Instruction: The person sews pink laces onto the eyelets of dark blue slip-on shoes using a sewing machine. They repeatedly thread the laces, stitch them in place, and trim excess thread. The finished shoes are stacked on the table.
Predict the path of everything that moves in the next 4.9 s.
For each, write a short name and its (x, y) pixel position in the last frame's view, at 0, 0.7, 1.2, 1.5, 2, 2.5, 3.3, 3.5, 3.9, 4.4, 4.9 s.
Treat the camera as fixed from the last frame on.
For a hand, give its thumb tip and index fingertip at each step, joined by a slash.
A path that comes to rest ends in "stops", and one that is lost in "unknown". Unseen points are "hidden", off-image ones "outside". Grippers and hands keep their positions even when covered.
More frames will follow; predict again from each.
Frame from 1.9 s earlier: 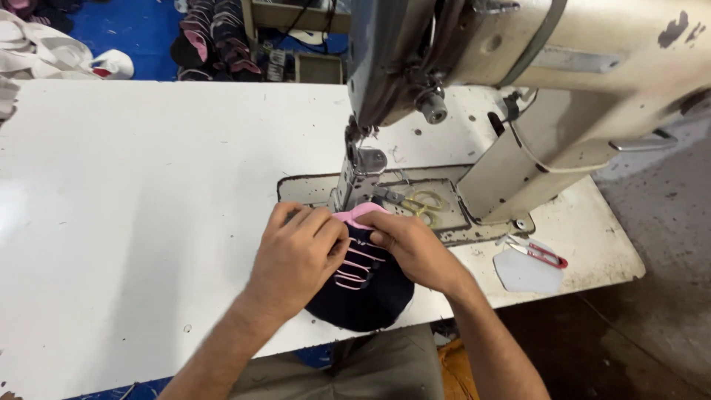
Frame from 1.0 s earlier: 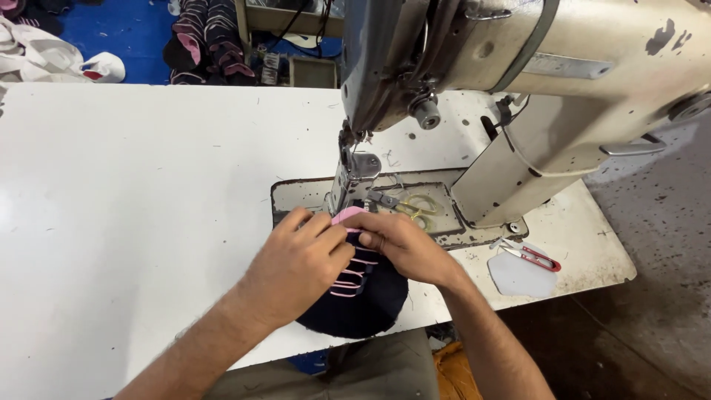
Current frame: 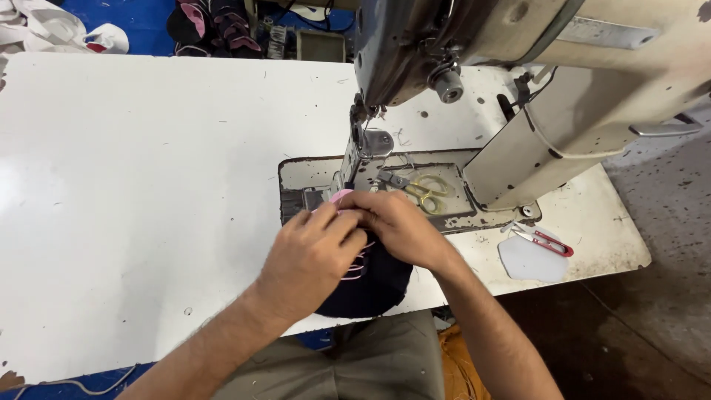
navy shoe upper with pink laces: (362, 269) (348, 260) (355, 262) (353, 259) (358, 253) (334, 265) (345, 260) (334, 253) (315, 240) (304, 221) (290, 240)
left hand: (346, 240)/(349, 234) (333, 225)/(325, 220) (333, 240)/(304, 197) (326, 248)/(290, 211) (325, 249)/(317, 216) (323, 297)/(314, 266) (352, 305)/(344, 288) (323, 296)/(321, 277) (307, 287)/(266, 232) (275, 261)/(261, 226) (260, 254)/(249, 229)
right hand: (353, 213)/(338, 204) (360, 232)/(348, 203) (372, 222)/(356, 205) (361, 278)/(344, 201) (385, 266)/(365, 203) (374, 259)/(359, 236) (350, 206)/(352, 210) (352, 199)/(353, 204) (357, 241)/(348, 190) (356, 254)/(360, 200) (347, 295)/(335, 243)

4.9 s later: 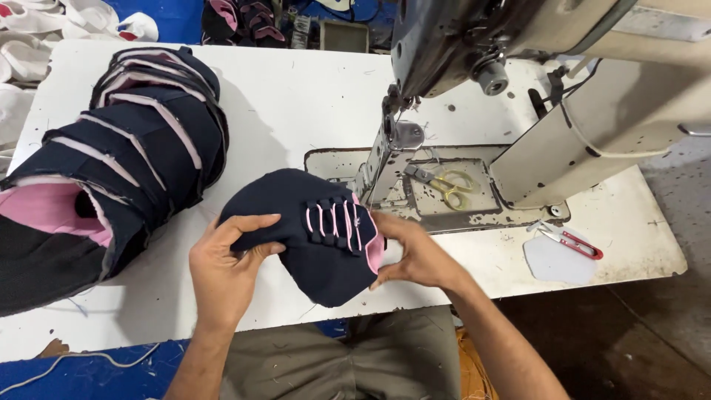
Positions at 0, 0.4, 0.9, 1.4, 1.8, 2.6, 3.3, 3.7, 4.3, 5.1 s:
navy shoe upper with pink laces: (313, 231) (335, 212) (349, 223) (363, 216) (370, 219) (356, 218) (358, 222) (342, 215) stops
left hand: (284, 244)/(274, 218) (277, 246)/(275, 199) (310, 265)/(297, 190) (336, 241)/(325, 210) (317, 243)/(313, 225) (294, 226)/(283, 219) (300, 214)/(296, 210) (277, 195)/(281, 199) (310, 218)/(299, 208) (344, 230)/(335, 205)
right hand: (368, 288)/(357, 235) (392, 256)/(388, 219) (398, 238)/(429, 222) (401, 249)/(397, 178) (408, 235)/(406, 195) (423, 239)/(432, 187) (432, 238)/(431, 208) (409, 243)/(417, 214) (401, 251)/(410, 206) (380, 267)/(389, 233)

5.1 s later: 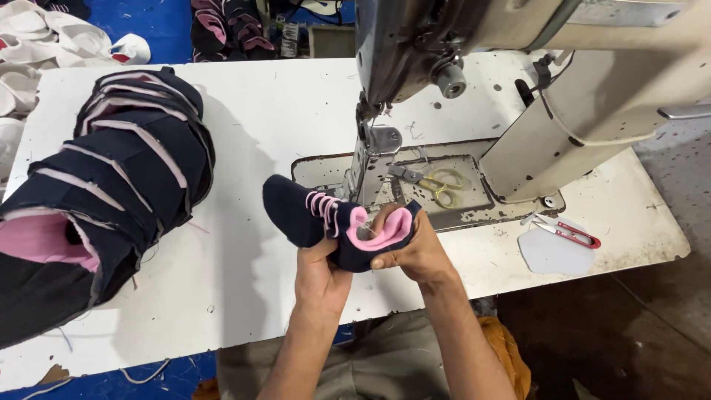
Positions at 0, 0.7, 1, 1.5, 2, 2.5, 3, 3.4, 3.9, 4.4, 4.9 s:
navy shoe upper with pink laces: (336, 222) (325, 231) (325, 229) (333, 233) (347, 220) (300, 216) (386, 129) stops
navy shoe upper with pink laces: hidden hidden hidden hidden hidden hidden outside (15, 290) (281, 232) (369, 244) (352, 257)
left hand: (334, 231)/(325, 207) (309, 233)/(311, 210) (298, 240)/(311, 203) (289, 283)/(307, 195) (264, 233)/(288, 207) (247, 231)/(251, 211) (186, 271)/(134, 252) (125, 249)/(98, 248) (233, 229)/(250, 212) (309, 219)/(297, 202) (356, 240)/(352, 232)
right hand: (369, 265)/(377, 231) (377, 260)/(381, 211) (373, 269)/(384, 205) (396, 237)/(399, 190) (403, 242)/(414, 188) (335, 249)/(348, 212) (284, 228)/(285, 201) (110, 211)/(88, 176) (337, 211)/(327, 186) (368, 213)/(368, 207) (352, 219)/(353, 218)

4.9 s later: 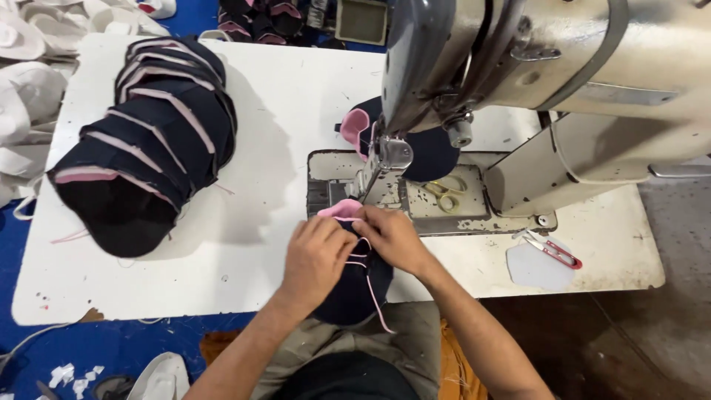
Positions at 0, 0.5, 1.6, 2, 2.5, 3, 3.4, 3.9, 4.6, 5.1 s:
navy shoe upper with pink laces: (350, 267) (337, 259) (312, 256) (311, 253) (309, 255) (310, 254) (321, 260) (335, 253) (336, 263) (339, 262)
scissors with gold handles: (439, 191) (439, 191) (426, 205) (399, 317) (352, 300) (428, 219) (450, 207) stops
left hand: (355, 251)/(353, 244) (326, 244)/(326, 233) (309, 236)/(304, 236) (308, 235)/(303, 235) (305, 236)/(301, 237) (270, 246)/(267, 231) (318, 247)/(323, 238) (339, 261)/(339, 254) (317, 240)/(314, 233) (333, 262)/(332, 258)
right hand: (354, 227)/(355, 224) (353, 247)/(347, 226) (437, 215)/(442, 207) (393, 315)/(383, 320) (374, 328)/(359, 336) (431, 242)/(439, 233) (349, 247)/(348, 233) (356, 254)/(351, 229) (355, 269)/(355, 244) (359, 254)/(356, 242)

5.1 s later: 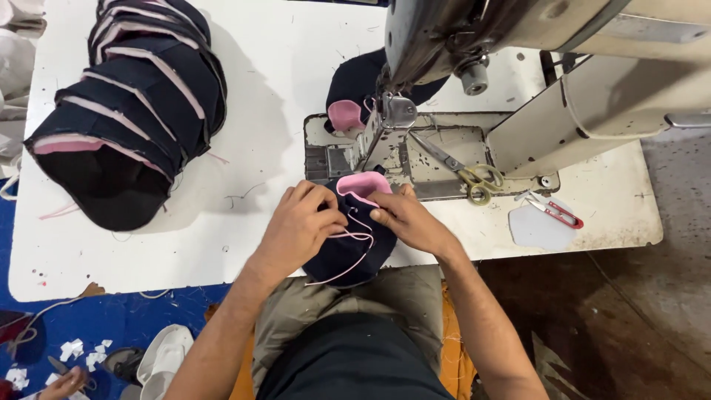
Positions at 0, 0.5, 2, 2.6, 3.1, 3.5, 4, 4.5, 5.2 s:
left hand: (342, 230)/(341, 226) (341, 209)/(335, 208) (284, 176)/(287, 167) (238, 155)/(224, 127) (256, 173)/(270, 177) (197, 205)/(212, 203) (281, 252)/(292, 248) (313, 231)/(307, 229) (326, 225)/(316, 213)
right hand: (367, 222)/(364, 210) (359, 233)/(360, 215) (371, 250)/(381, 207) (357, 246)/(373, 202) (364, 250)/(373, 210) (361, 260)/(367, 213) (364, 248)/(375, 202) (352, 248)/(363, 211) (351, 249)/(364, 213)

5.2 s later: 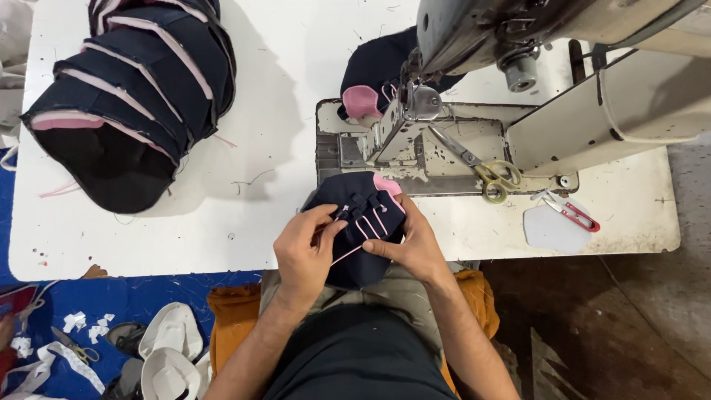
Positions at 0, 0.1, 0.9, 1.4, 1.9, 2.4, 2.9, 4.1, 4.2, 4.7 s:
navy shoe upper with pink laces: (355, 228) (355, 225) (355, 225) (356, 223) (355, 205) (353, 203) (355, 207) (346, 213) (362, 211) (358, 228)
left hand: (339, 220)/(329, 207) (335, 220)/(326, 209) (332, 217)/(326, 214) (340, 212)/(340, 204) (395, 302)/(407, 293) (360, 239)/(357, 234) (363, 236)/(359, 235) (429, 342)/(429, 338) (378, 234)/(378, 228) (333, 216)/(331, 214)
right hand: (362, 246)/(378, 208) (364, 243)/(379, 204) (365, 241)/(380, 199) (360, 245)/(376, 209) (367, 218)/(389, 177) (364, 218)/(380, 185) (379, 241)/(384, 186) (390, 206)/(394, 190) (391, 214)/(394, 198) (371, 242)/(383, 209)

